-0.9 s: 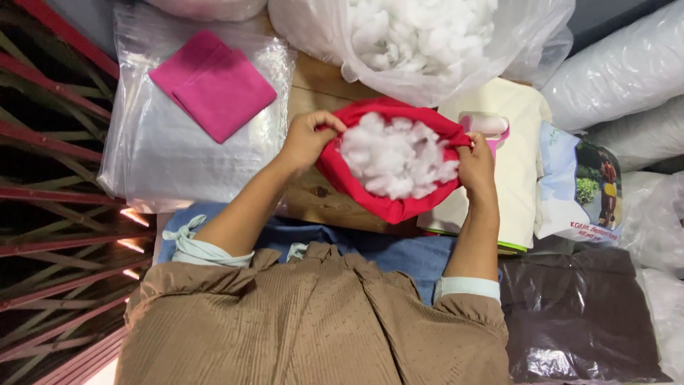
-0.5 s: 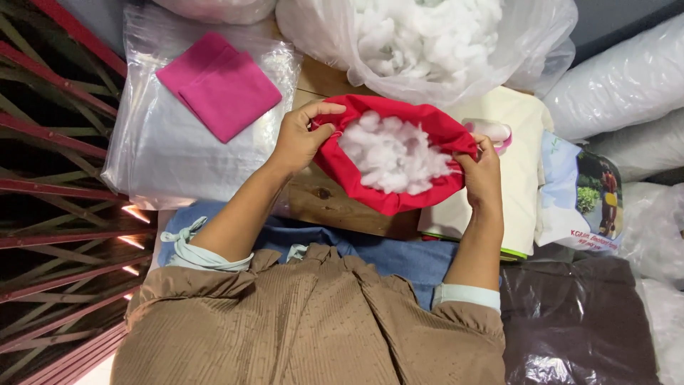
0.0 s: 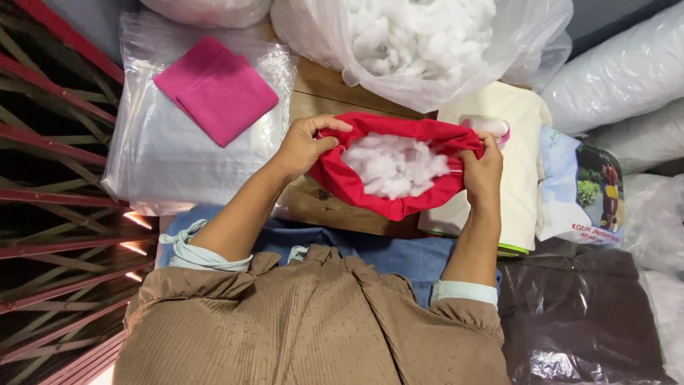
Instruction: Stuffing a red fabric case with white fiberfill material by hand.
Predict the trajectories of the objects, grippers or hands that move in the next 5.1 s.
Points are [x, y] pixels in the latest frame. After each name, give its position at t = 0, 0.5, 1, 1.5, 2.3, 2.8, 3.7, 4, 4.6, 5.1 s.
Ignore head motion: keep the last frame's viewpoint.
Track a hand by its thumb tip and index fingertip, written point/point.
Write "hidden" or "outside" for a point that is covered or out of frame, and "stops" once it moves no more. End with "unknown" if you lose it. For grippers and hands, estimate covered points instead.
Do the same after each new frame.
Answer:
red fabric case with white fiberfill: [395, 164] [383, 166] [382, 165] [381, 164] [377, 159] [380, 150] [374, 165] stops
left hand: [337, 144]/[350, 129] [323, 140]/[334, 126] [330, 138]/[329, 132] [324, 122]/[323, 138] [315, 145]/[313, 107] [314, 149]/[327, 111] [309, 166]/[325, 116] [322, 148]/[327, 139] [316, 156]/[328, 112] [341, 157]/[338, 128]
right hand: [461, 152]/[470, 134] [452, 152]/[459, 131] [443, 147]/[442, 143] [451, 139]/[446, 149] [432, 169]/[459, 129] [443, 163]/[449, 154] [447, 148]/[449, 160] [440, 145]/[442, 146] [437, 126]/[438, 141] [432, 127]/[439, 116]

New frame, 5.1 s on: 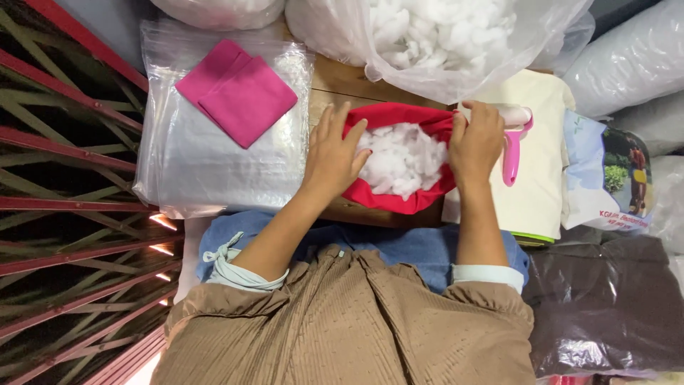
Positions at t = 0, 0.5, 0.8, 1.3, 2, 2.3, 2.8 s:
left hand: [367, 152]/[363, 122] [380, 163]/[385, 149] [373, 136]/[359, 100] [336, 141]/[334, 123] [327, 128]/[323, 137] [351, 153]/[350, 112] [362, 119]/[352, 97]
right hand: [459, 116]/[466, 103] [413, 154]/[426, 126] [443, 134]/[445, 111] [498, 135]/[508, 126] [470, 129]/[471, 141] [456, 132]/[466, 114] [467, 123]/[469, 118]

